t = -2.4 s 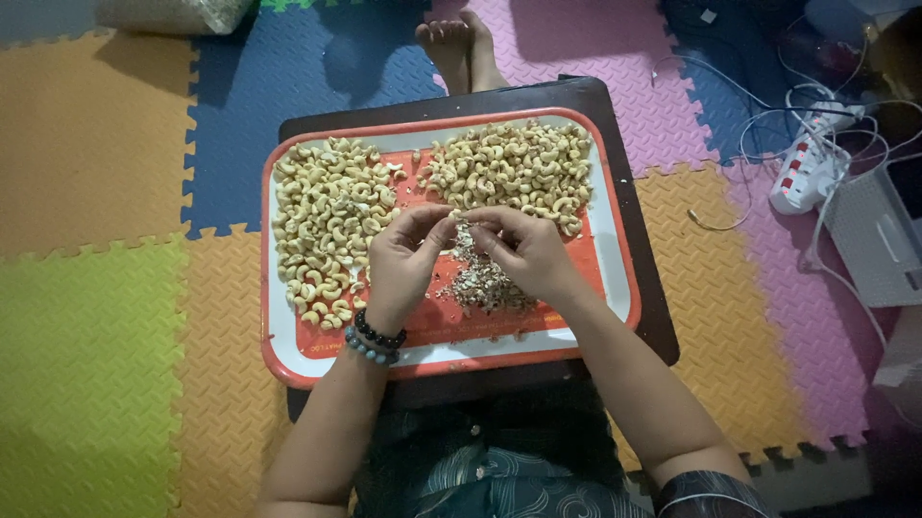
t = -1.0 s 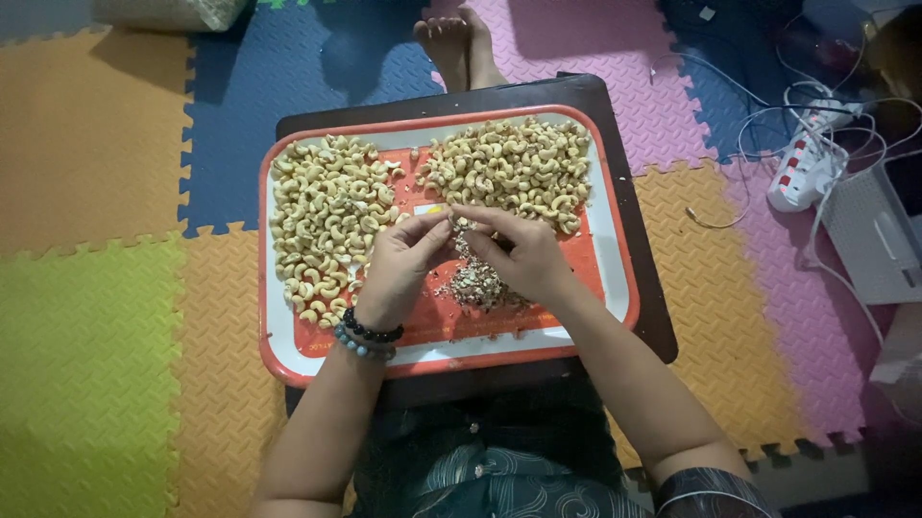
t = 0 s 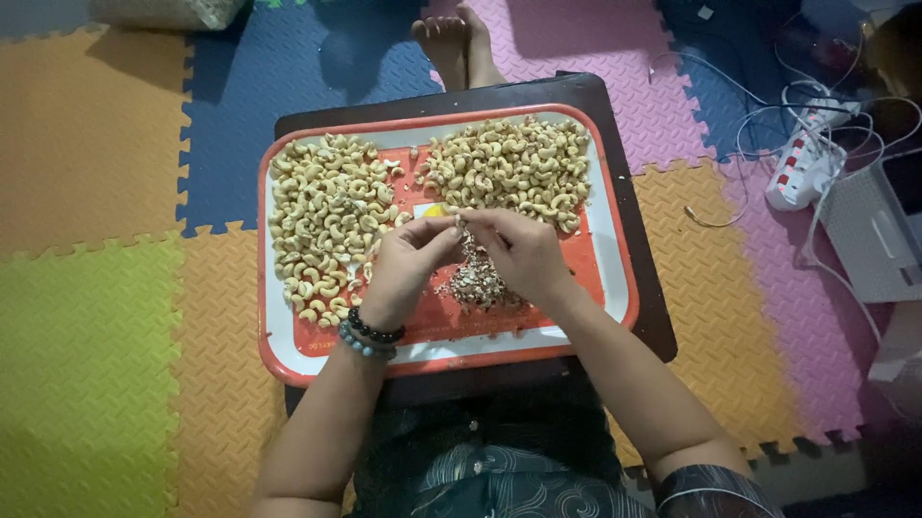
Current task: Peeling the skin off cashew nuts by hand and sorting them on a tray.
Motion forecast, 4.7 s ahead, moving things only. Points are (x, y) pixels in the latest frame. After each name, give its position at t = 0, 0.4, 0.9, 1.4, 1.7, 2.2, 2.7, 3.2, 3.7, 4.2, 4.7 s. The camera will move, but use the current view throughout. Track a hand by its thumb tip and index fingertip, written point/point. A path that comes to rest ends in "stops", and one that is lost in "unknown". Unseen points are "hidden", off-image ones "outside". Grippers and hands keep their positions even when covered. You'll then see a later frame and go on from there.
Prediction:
left hand: (457, 231)/(457, 223) (455, 226)/(450, 211) (454, 230)/(449, 209) (455, 232)/(450, 213) (453, 230)/(448, 214) (442, 217)/(445, 201) (453, 219)/(455, 209) (456, 221)/(453, 206) (457, 225)/(452, 212) (455, 225)/(456, 215) (460, 226)/(460, 216)

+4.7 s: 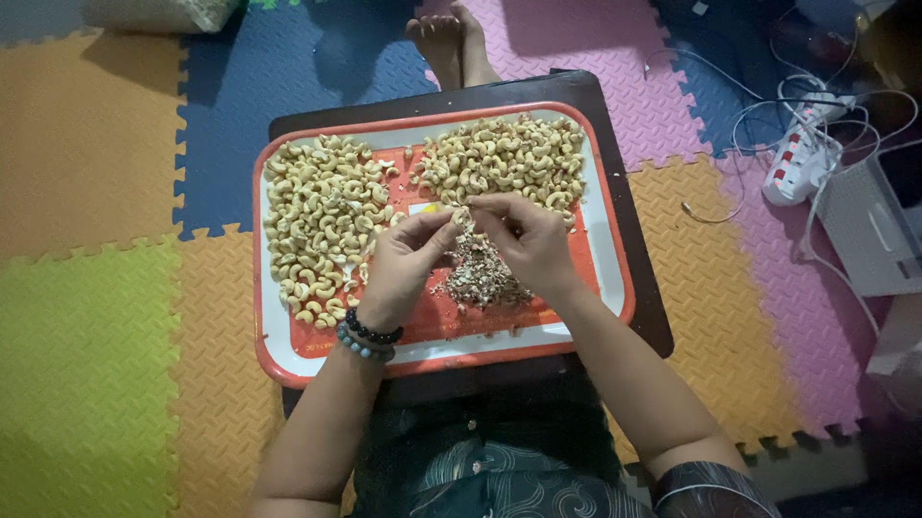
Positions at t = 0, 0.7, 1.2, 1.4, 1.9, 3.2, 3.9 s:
left hand: (455, 224)/(455, 214) (450, 221)/(447, 208) (443, 214)/(447, 205) (452, 221)/(454, 212) (452, 223)/(452, 210) (448, 229)/(451, 209) (436, 217)/(444, 206)
right hand: (480, 212)/(471, 200) (465, 224)/(450, 206) (466, 221)/(457, 195) (465, 220)/(456, 196) (467, 217)/(453, 196) (482, 238)/(473, 194) (467, 223)/(452, 198)

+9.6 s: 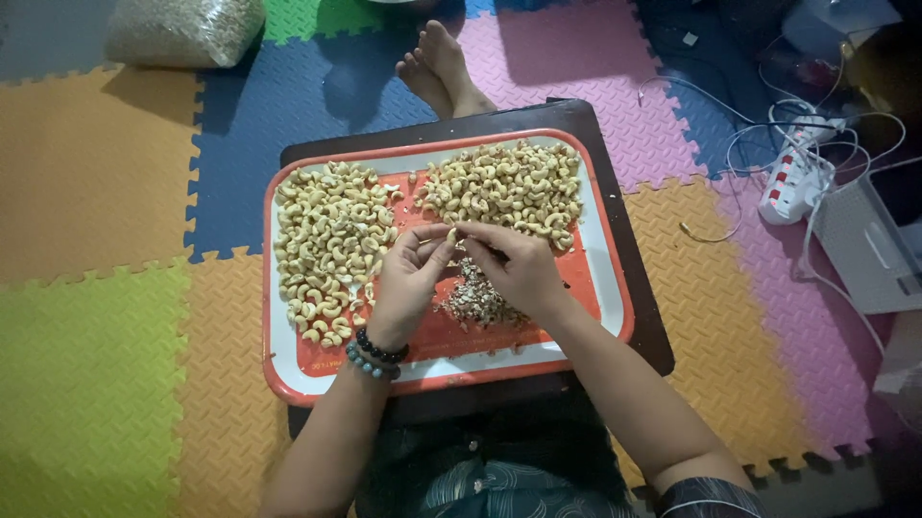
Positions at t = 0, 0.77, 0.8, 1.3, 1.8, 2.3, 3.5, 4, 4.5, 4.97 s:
left hand: (449, 242)/(447, 228) (450, 240)/(446, 229) (449, 240)/(445, 229) (455, 241)/(450, 229) (452, 242)/(448, 230) (438, 232)/(443, 220) (460, 241)/(452, 224) (451, 235)/(445, 214) (433, 227)/(442, 230) (419, 224)/(429, 234)

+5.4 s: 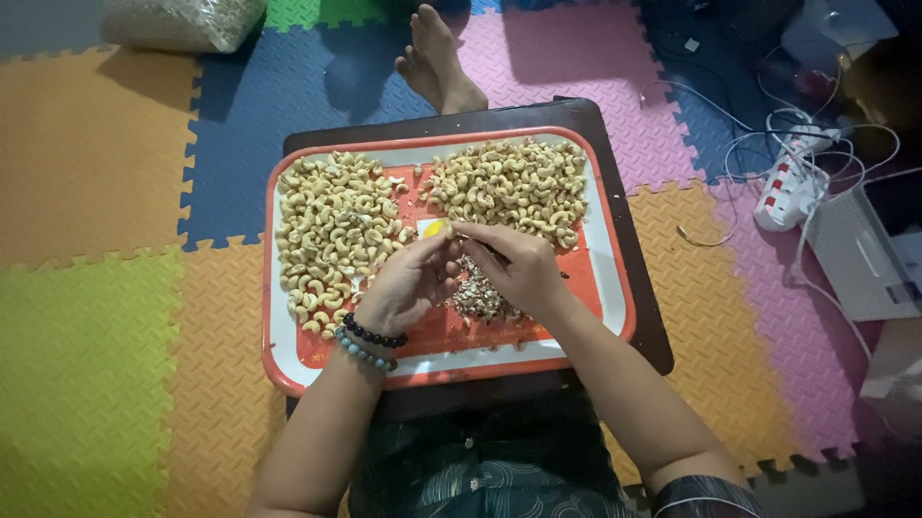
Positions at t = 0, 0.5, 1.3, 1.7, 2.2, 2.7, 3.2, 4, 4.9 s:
small black-handled peeling knife: (498, 255) (505, 252) (488, 238) (504, 239) (503, 254) stops
left hand: (441, 229)/(450, 242) (445, 232)/(453, 244) (446, 239)/(445, 214) (447, 230)/(451, 219) (446, 228)/(448, 216) (445, 229)/(449, 223) (452, 236)/(454, 220) stops
right hand: (468, 241)/(456, 222) (478, 234)/(464, 224) (475, 243)/(463, 201) (473, 229)/(475, 187) (468, 241)/(458, 224) (469, 240)/(460, 232) (472, 237)/(458, 223) (468, 239)/(462, 218) (465, 241)/(458, 225)

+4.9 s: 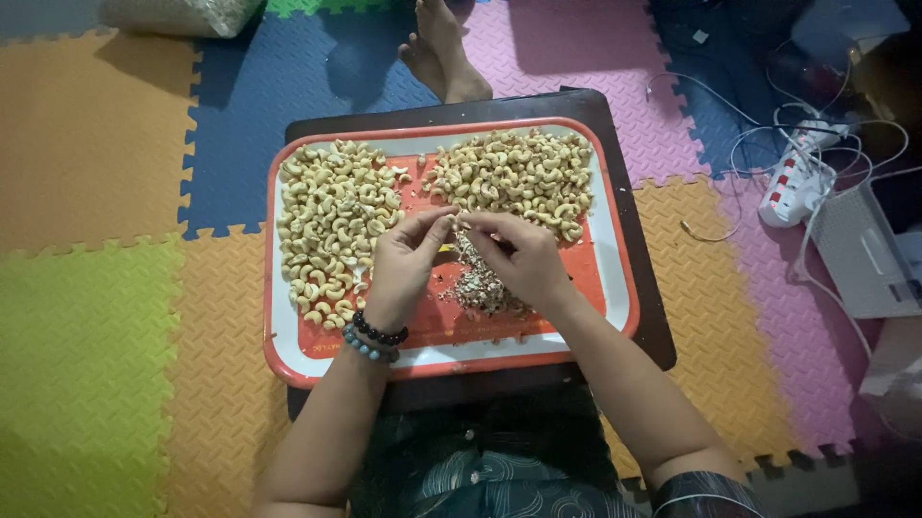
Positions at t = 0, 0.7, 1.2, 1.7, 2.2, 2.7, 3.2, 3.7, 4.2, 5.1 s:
small black-handled peeling knife: (504, 243) (506, 250) (508, 246) (507, 244) (530, 222) (527, 227) (512, 237) (508, 239) (510, 241) (538, 223)
left hand: (446, 218)/(452, 206) (443, 218)/(455, 219) (443, 217)/(455, 221) (445, 213)/(450, 224) (439, 220)/(449, 214) (451, 227)/(452, 216) (462, 230)/(461, 211) (462, 231)/(454, 208) (467, 234)/(453, 213) (441, 227)/(456, 214)
right hand: (468, 233)/(462, 216) (471, 234)/(453, 221) (472, 233)/(456, 222) (473, 227)/(463, 217) (506, 200)/(498, 182) (501, 206)/(492, 189) (480, 222)/(468, 206) (475, 231)/(467, 209) (475, 227)/(466, 206) (508, 200)/(500, 186)

